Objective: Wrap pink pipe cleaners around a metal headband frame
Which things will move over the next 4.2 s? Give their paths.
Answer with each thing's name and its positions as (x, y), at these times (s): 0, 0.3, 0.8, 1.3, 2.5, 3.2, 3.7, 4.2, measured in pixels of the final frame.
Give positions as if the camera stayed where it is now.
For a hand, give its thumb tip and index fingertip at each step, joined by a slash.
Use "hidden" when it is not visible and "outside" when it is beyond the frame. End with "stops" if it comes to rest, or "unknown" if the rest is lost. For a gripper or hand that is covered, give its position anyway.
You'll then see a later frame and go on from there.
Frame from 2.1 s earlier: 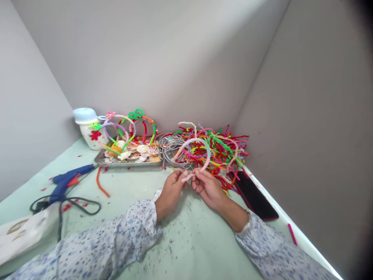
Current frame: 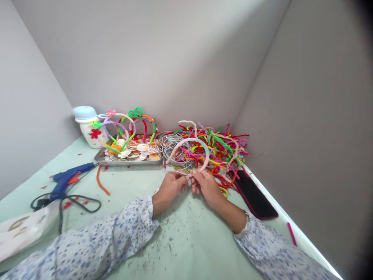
pink and light blue wrapped metal headband: (199, 141) (198, 140) (196, 141) (195, 143) (193, 144) (190, 145) stops
left hand: (190, 177)/(189, 183) (192, 176)/(191, 182) (193, 175)/(193, 179) (192, 174)/(192, 176) stops

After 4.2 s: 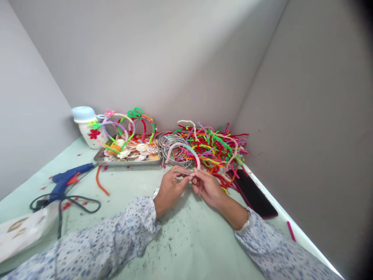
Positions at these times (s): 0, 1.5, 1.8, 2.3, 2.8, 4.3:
pink and light blue wrapped metal headband: (188, 146) (187, 148) (187, 147) (186, 148) (186, 148) (195, 141)
light pink pipe cleaner: (192, 176) (192, 177) (193, 177) (192, 178) (193, 178) (184, 171)
left hand: (192, 176)/(193, 176) (191, 177)/(193, 176) (191, 177)/(193, 178) (191, 178)/(193, 179) (190, 180)/(195, 180) (188, 174)/(188, 185)

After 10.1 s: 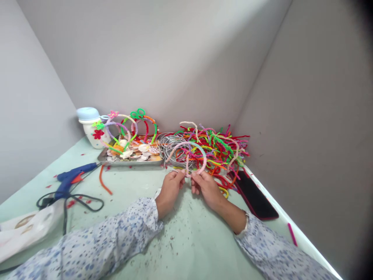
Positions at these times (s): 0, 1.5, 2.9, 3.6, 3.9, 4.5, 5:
pink and light blue wrapped metal headband: (196, 144) (194, 150) (191, 150) stops
left hand: (186, 170)/(185, 181) (187, 169)/(186, 180) (191, 174)/(192, 175) stops

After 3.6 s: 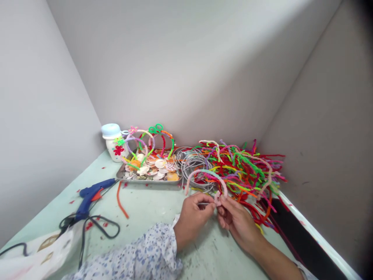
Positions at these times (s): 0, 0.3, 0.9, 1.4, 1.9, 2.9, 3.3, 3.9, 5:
pink and light blue wrapped metal headband: (213, 173) (212, 172) (213, 171) (214, 172) (214, 172) (213, 172) (213, 172) (213, 171) (216, 164)
light pink pipe cleaner: (217, 199) (217, 198) (215, 197) (212, 194) (212, 197) (215, 210) (214, 209) (213, 211) (215, 219)

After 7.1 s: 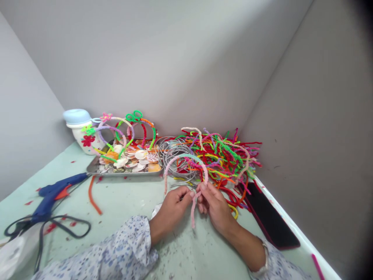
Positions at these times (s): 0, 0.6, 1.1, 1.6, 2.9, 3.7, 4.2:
light pink pipe cleaner: (193, 209) (197, 213) (200, 213) (202, 212) (200, 209) (198, 207) (198, 198)

